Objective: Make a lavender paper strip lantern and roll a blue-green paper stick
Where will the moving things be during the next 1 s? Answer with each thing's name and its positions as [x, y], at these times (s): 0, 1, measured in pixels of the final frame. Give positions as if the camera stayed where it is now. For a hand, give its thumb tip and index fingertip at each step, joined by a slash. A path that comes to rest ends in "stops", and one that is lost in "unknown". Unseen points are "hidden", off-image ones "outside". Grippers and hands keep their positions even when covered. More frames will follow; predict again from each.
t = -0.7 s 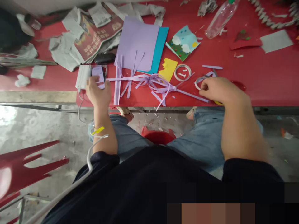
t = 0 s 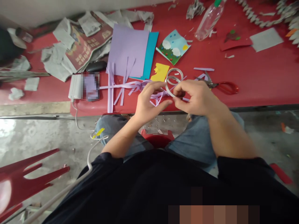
left hand: [172, 99]/[168, 86] [159, 97]/[161, 90]
right hand: [175, 99]/[176, 99] [167, 95]/[164, 95]

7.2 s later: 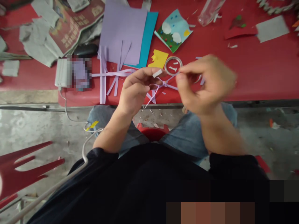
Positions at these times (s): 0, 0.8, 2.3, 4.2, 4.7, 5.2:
lavender paper strip lantern: [150, 83] [150, 83] [150, 83] [144, 76] [146, 78] [151, 77]
left hand: [150, 87]/[158, 74] [161, 103]/[174, 77] [168, 108]/[182, 78] [149, 90]/[154, 76] [159, 94]/[164, 77] [162, 80]/[149, 65]

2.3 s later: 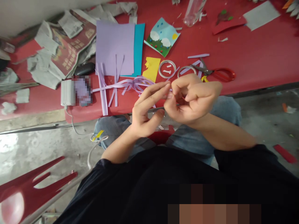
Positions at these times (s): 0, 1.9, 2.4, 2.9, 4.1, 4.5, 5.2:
lavender paper strip lantern: [141, 84] [140, 84] [143, 85] [147, 85] [137, 86] stops
left hand: [165, 114]/[172, 87] [147, 96]/[149, 83] [158, 98]/[159, 82] [157, 87]/[143, 74] [139, 90]/[150, 87] [137, 88]/[152, 86] [140, 92]/[151, 84]
right hand: [169, 97]/[189, 106] [156, 140]/[148, 146] unknown

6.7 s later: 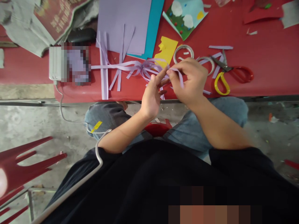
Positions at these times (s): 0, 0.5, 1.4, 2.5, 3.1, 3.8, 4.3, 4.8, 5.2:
lavender paper strip lantern: [150, 68] [150, 69] [151, 69] [159, 76] [155, 67] [152, 65] [150, 65] stops
left hand: [153, 71]/[171, 67] [163, 78]/[170, 69] [159, 78]/[166, 74] [186, 95]/[185, 85] [174, 92]/[172, 89] [160, 79]/[164, 74] [168, 68]/[166, 70] [168, 71]/[167, 68] [167, 66]/[164, 68]
right hand: [169, 71]/[168, 75] [170, 68]/[173, 75] [172, 64]/[176, 71] [199, 56]/[197, 54] [187, 68]/[188, 72] [171, 80]/[175, 76] [176, 70]/[178, 69] [175, 64]/[176, 68] [169, 73]/[174, 65]

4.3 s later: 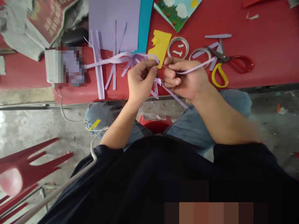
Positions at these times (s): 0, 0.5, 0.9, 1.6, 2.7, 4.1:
lavender paper strip lantern: [140, 62] [140, 61] [139, 61] [141, 65] [144, 69] [143, 70]
left hand: [159, 63]/[157, 65] [158, 66]/[158, 63] [157, 61]/[155, 63] [163, 65]/[155, 65] [163, 66]/[156, 66] [159, 69]/[156, 74]
right hand: [166, 65]/[168, 64] [165, 58]/[166, 62] [160, 68]/[164, 59] [161, 55]/[166, 67] [160, 64]/[156, 67] [165, 62]/[168, 67]

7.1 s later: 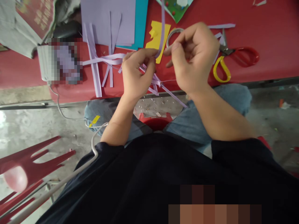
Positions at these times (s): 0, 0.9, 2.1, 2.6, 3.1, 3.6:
left hand: [157, 58]/[159, 56] [157, 58]/[161, 57] [157, 57]/[160, 61] [157, 62]/[161, 63] [151, 57]/[143, 44] [171, 90]/[171, 99]
right hand: [173, 43]/[175, 51] [166, 53]/[167, 56] [160, 54]/[169, 61] [166, 47]/[170, 52] [165, 40]/[171, 47] [174, 44]/[176, 49]

